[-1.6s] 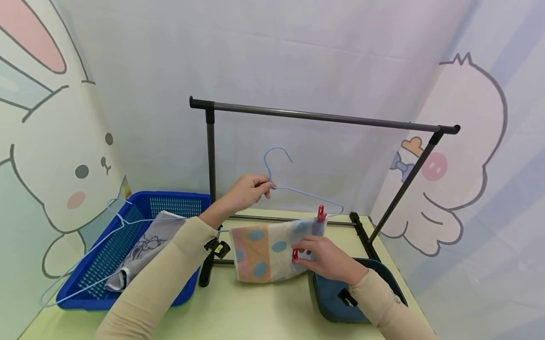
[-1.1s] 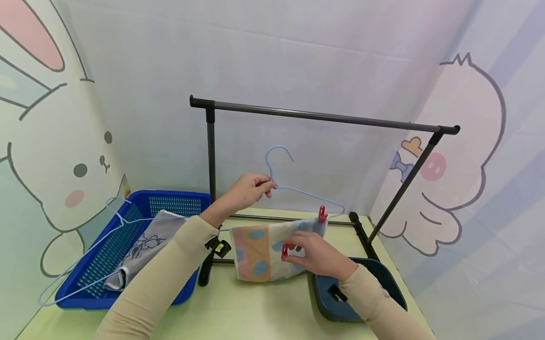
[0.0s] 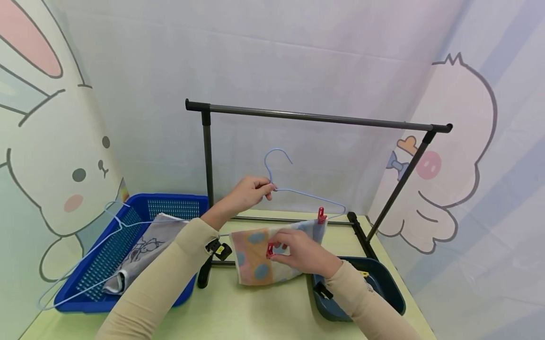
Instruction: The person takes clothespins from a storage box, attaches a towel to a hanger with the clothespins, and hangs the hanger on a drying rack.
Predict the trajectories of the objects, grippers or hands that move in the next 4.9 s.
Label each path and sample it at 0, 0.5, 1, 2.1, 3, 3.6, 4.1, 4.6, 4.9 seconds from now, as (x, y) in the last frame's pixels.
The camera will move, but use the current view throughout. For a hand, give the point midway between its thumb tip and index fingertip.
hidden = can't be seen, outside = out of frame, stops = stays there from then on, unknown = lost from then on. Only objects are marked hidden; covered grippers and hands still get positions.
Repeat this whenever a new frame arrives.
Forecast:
red clothespin: (270, 250) (262, 246) (256, 245) (249, 236) (243, 232) (242, 232) stops
right hand: (269, 257) (260, 253) (253, 252) (249, 242) (242, 235) (240, 236) (238, 232) (239, 231) (245, 233)

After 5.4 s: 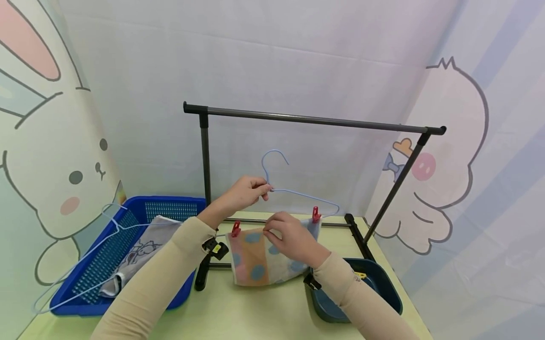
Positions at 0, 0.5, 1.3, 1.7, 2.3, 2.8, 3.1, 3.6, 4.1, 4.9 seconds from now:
light blue wire hanger: (273, 190) (273, 190) (274, 190) (274, 191) (273, 191) (277, 180) (283, 174) (293, 164) (299, 153) (305, 144)
pastel polka-dot towel: (271, 255) (271, 254) (273, 254) (273, 254) (273, 252) (276, 246) (280, 242) (285, 224) (292, 224) (296, 211)
red clothespin: (316, 215) (315, 217) (315, 219) (315, 218) (313, 217) (317, 210) (323, 206) (331, 197) (337, 189) (338, 177)
red clothespin: (236, 229) (235, 228) (236, 229) (236, 229) (236, 228) (241, 218) (246, 210) (256, 199) (263, 193) (271, 183)
left hand: (271, 191) (271, 191) (271, 192) (272, 193) (271, 193) (263, 189) (259, 187) (254, 182) (258, 173) (266, 163)
right hand: (263, 237) (285, 221) (309, 201) (306, 201) (306, 200) (312, 191) (318, 184) (328, 174) (334, 162) (337, 151)

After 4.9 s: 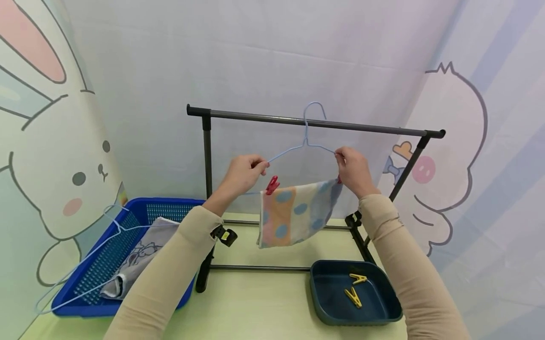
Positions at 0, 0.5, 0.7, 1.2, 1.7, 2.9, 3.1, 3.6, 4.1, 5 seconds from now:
light blue wire hanger: (306, 146) (310, 149) (312, 153) (315, 156) (320, 157) (342, 159) (344, 159) (350, 159) stops
pastel polka-dot towel: (297, 212) (299, 210) (300, 214) (303, 215) (308, 217) (325, 217) (328, 218) (332, 218) (336, 220) (329, 220)
red clothespin: (339, 179) (339, 178) (341, 181) (341, 181) (346, 181) (366, 182) (370, 183) (371, 183) (374, 186) (368, 185)
red clothespin: (272, 185) (278, 184) (281, 187) (283, 191) (290, 194) (316, 195) (320, 196) (323, 195) (328, 198) (328, 198)
left hand: (268, 165) (273, 168) (276, 172) (278, 178) (282, 184) (306, 184) (308, 186) (313, 185) (319, 188) (317, 192)
right hand: (338, 153) (339, 157) (341, 160) (343, 163) (347, 163) (366, 165) (368, 165) (373, 166) (377, 165) (366, 166)

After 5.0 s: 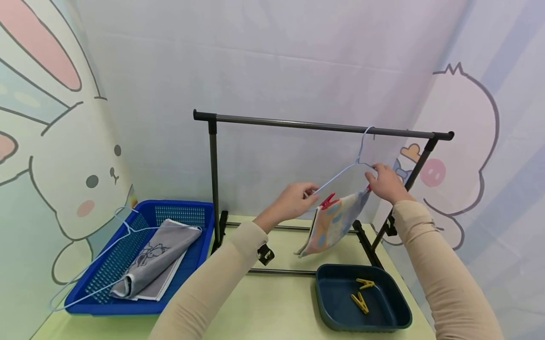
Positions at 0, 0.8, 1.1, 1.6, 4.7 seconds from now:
red clothespin: (369, 188) (347, 172) stops
red clothespin: (329, 201) (341, 208) stops
left hand: (322, 195) (287, 199) (263, 208) (215, 221) (120, 239)
right hand: (372, 169) (375, 172) (378, 181) (374, 213) (364, 290)

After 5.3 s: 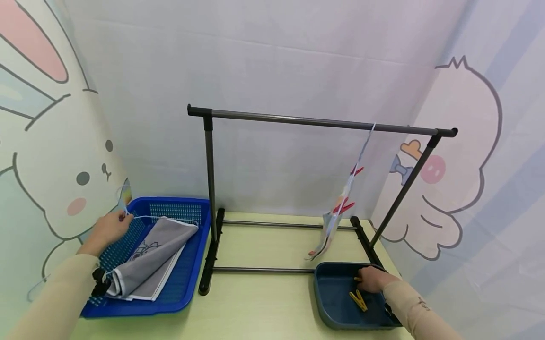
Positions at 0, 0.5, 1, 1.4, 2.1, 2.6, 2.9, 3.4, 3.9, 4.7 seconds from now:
light blue wire hanger: (129, 218) (126, 212) (123, 208) (120, 202) (118, 195) (114, 195) (115, 193) (124, 184) (134, 175) (151, 164)
gray printed towel: (153, 255) (151, 257) (147, 257) (143, 256) (144, 256) (139, 257) (137, 260) (140, 259) (151, 252) (160, 247)
yellow clothespin: (358, 281) (357, 284) (357, 286) (358, 288) (360, 293) (364, 293) (365, 293) (365, 289) (362, 284) (349, 282)
left hand: (121, 223) (119, 216) (115, 210) (115, 204) (114, 195) (110, 194) (111, 192) (121, 185) (131, 174) (148, 162)

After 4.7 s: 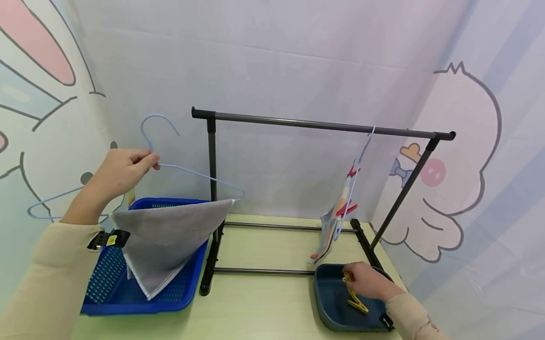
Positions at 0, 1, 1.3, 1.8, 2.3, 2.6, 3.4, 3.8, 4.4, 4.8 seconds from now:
light blue wire hanger: (156, 164) (172, 159) (179, 160) (189, 152) (206, 149) (213, 148) (216, 162) (214, 172) (211, 183) (210, 186)
gray printed towel: (166, 241) (176, 235) (178, 236) (186, 234) (198, 230) (208, 226) (212, 233) (211, 238) (210, 246) (210, 248)
yellow clothespin: (349, 283) (317, 289) (306, 281) (291, 260) (284, 244) (281, 233) (278, 213) (274, 214) (269, 219) (268, 219)
left hand: (153, 162) (170, 157) (177, 156) (189, 150) (206, 146) (212, 145) (215, 160) (213, 172) (208, 183) (207, 187)
right hand: (344, 284) (314, 295) (303, 289) (286, 266) (279, 246) (278, 234) (277, 215) (272, 216) (271, 219) (269, 221)

